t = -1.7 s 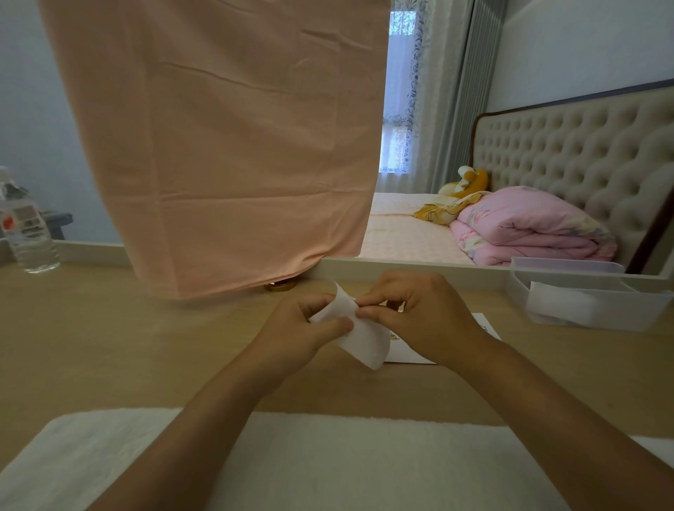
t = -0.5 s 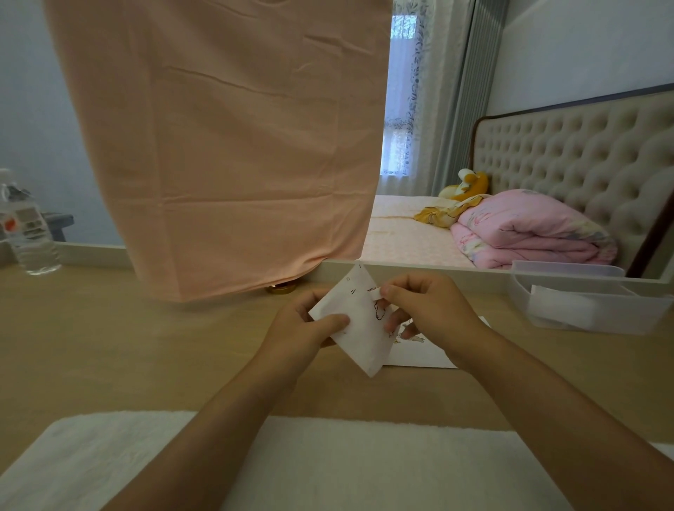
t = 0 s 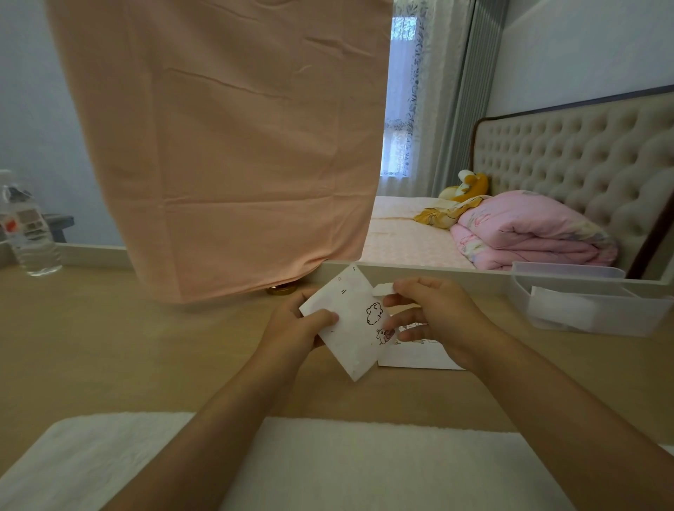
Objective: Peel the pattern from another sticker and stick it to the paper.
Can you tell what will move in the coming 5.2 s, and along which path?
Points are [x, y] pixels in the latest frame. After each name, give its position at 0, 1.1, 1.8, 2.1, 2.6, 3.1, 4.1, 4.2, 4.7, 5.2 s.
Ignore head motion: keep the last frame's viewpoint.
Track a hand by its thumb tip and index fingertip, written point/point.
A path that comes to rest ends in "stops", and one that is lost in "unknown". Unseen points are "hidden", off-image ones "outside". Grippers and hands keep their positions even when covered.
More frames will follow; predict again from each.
white sticker backing sheet: [350, 321] [305, 340] stops
small patterned sticker: [383, 289] [359, 314] [371, 331] [390, 317] [392, 340] [386, 351] [397, 354] stops
white cloud-shaped sticker with black outline: [374, 313] hidden hidden hidden hidden hidden hidden hidden [333, 335] [334, 338]
purple and white cartoon sticker: [384, 336] [361, 348] [361, 348] hidden hidden hidden hidden hidden hidden hidden
left hand: [333, 317]/[335, 298] [353, 322]/[359, 332] [367, 322]/[369, 330] [385, 299]/[386, 308] [384, 348]/[390, 327] [372, 334]/[387, 327] [390, 343]/[390, 328] [394, 342]/[395, 326] [394, 365]/[396, 335] [393, 361]/[391, 342]
right hand: [393, 285]/[385, 293] [358, 317]/[369, 318] [378, 327]/[377, 328] [401, 308]/[400, 311] [402, 341]/[405, 343] [387, 347]/[397, 352] [409, 358]/[394, 345] [411, 359]/[395, 349] stops

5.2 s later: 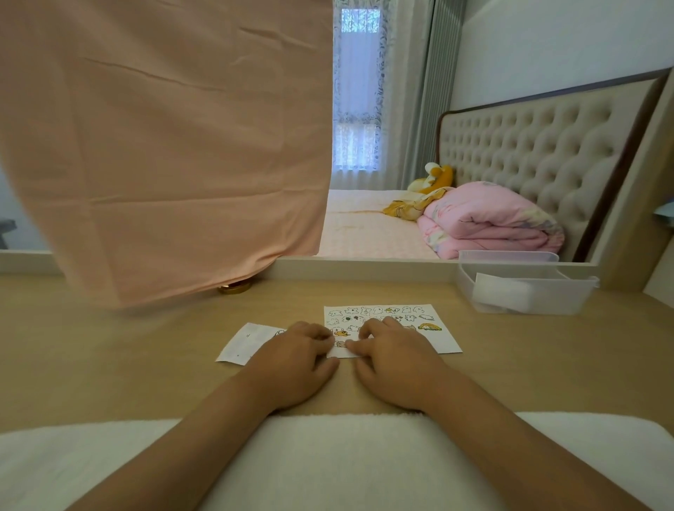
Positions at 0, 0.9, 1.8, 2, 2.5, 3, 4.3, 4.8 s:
white sticker backing sheet: [250, 345] [280, 359] [271, 344] [279, 346] [278, 344] [272, 342] [273, 343] [274, 349]
white cloud-shaped sticker with black outline: [282, 334] [285, 339] [282, 314] [281, 309] hidden hidden [280, 300] [284, 301]
left hand: [338, 353]/[339, 335] [288, 366]/[279, 326] [260, 320]/[270, 325] [269, 314]/[279, 325] [277, 320]/[279, 314] [274, 319]/[277, 310] [274, 313]/[281, 310] [280, 313]/[285, 303]
right hand: [356, 354]/[346, 345] [291, 343]/[290, 322] [297, 303]/[293, 296] [280, 314]/[276, 305] [282, 317]/[280, 305] [284, 307]/[277, 306] stops

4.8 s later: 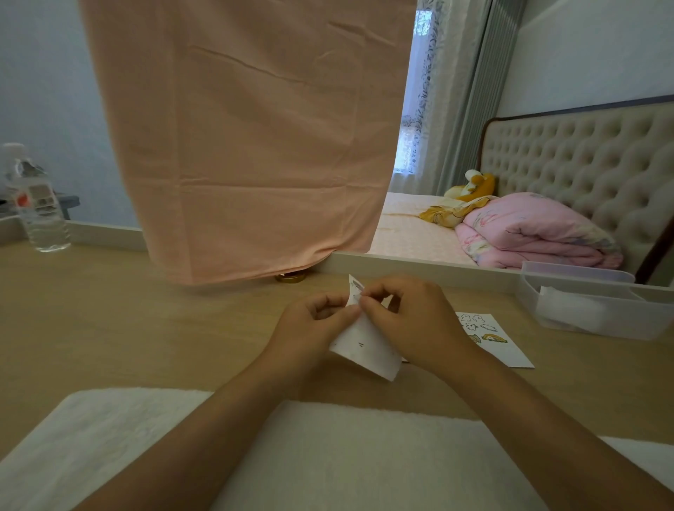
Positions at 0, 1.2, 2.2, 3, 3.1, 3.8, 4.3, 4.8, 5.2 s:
white sticker backing sheet: [364, 339] [344, 338] stops
white cloud-shaped sticker with black outline: [358, 294] [369, 316] [369, 308] [433, 336] [435, 340] [427, 346] [439, 340] stops
left hand: [357, 305]/[361, 296] [371, 324]/[362, 305] [356, 303]/[367, 314] [414, 312]/[416, 317] [413, 319]/[416, 323] [416, 342]/[423, 329] [420, 349]/[426, 342] [436, 349]/[429, 327] [438, 350]/[419, 337]
right hand: [362, 296]/[358, 299] [376, 314]/[362, 308] [374, 302]/[374, 304] [437, 333]/[443, 342] [435, 337]/[449, 345] [422, 343]/[436, 349] [445, 328]/[433, 312] [452, 353]/[423, 337] [447, 354]/[426, 342]

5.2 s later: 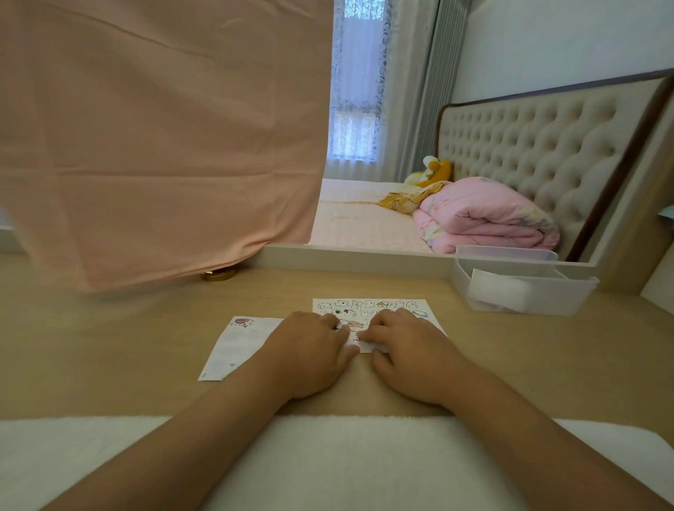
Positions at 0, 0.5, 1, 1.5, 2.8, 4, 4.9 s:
white sticker backing sheet: [237, 347] [237, 347] [237, 347] [237, 347] [237, 347] [231, 353] [211, 327]
purple and white cartoon sticker: [242, 322] [242, 322] [242, 322] [242, 322] [242, 322] hidden [253, 286]
left hand: [358, 344]/[350, 330] [359, 351]/[364, 330] [366, 322]/[369, 294] [366, 323]/[364, 296] [359, 318]/[358, 293] [261, 320]/[267, 283] [244, 327]/[242, 270]
right hand: [373, 346]/[355, 334] [373, 339]/[361, 327] [369, 314]/[369, 289] [399, 313]/[407, 291] [367, 321]/[363, 290] [287, 316]/[282, 300] [281, 306]/[270, 284]

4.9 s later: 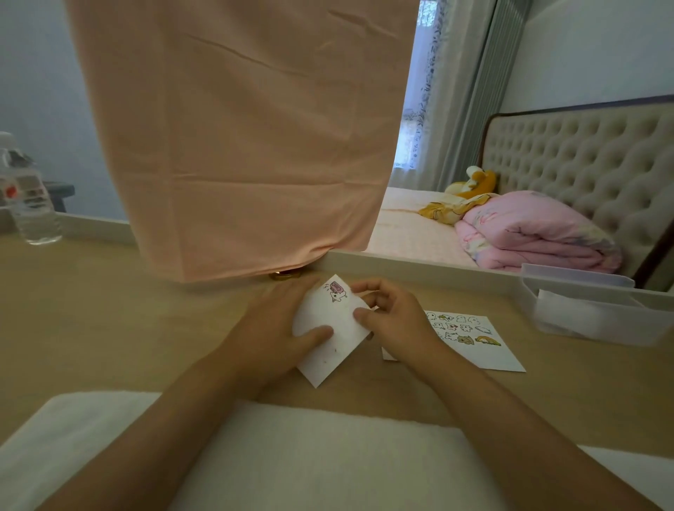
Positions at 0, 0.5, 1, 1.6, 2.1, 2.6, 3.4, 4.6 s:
white sticker backing sheet: [330, 329] [329, 328] [330, 322] [329, 325] [328, 316] [322, 320] [320, 343] [319, 273]
purple and white cartoon sticker: [336, 291] [336, 278] [330, 277] [335, 278] [336, 287] [328, 278] [328, 294] [342, 291]
left hand: [331, 329]/[326, 275] [329, 306]/[333, 288] [333, 300]/[343, 290] [331, 306]/[342, 289] [320, 311]/[335, 287] [320, 303]/[328, 280] [319, 294]/[320, 295] [327, 296]/[331, 297]
right hand: [358, 312]/[351, 290] [342, 292]/[337, 276] [335, 293]/[334, 281] [344, 287]/[339, 283] [342, 293]/[337, 293] [352, 293]/[347, 286] [350, 310]/[339, 311] [335, 305]/[331, 307]

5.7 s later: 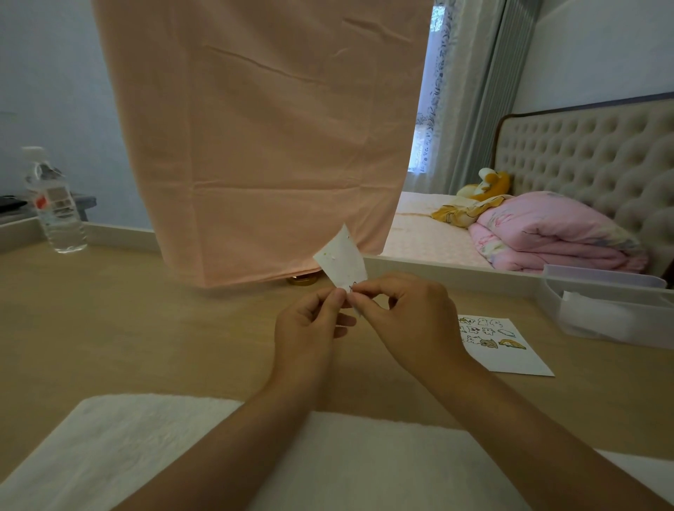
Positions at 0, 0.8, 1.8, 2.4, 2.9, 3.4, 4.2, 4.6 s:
white sticker backing sheet: [343, 263] [332, 274] [337, 273] [344, 269] [344, 270] [328, 284] [329, 321] [329, 321]
purple and white cartoon sticker: [353, 289] hidden [359, 288] [366, 300] [373, 299] [380, 289] [422, 302] [459, 307]
left hand: [336, 290]/[351, 291] [346, 294]/[351, 288] [346, 299]/[352, 293] [349, 299]/[356, 293] [348, 294]/[354, 292] [333, 295]/[344, 300] [420, 292]/[428, 306] [453, 303]/[463, 319]
right hand: [348, 294]/[350, 284] [356, 288]/[351, 293] [363, 287]/[360, 295] [370, 286]/[365, 299] [379, 292]/[370, 300] [386, 294]/[379, 300] [423, 294]/[436, 304] [468, 300]/[465, 283]

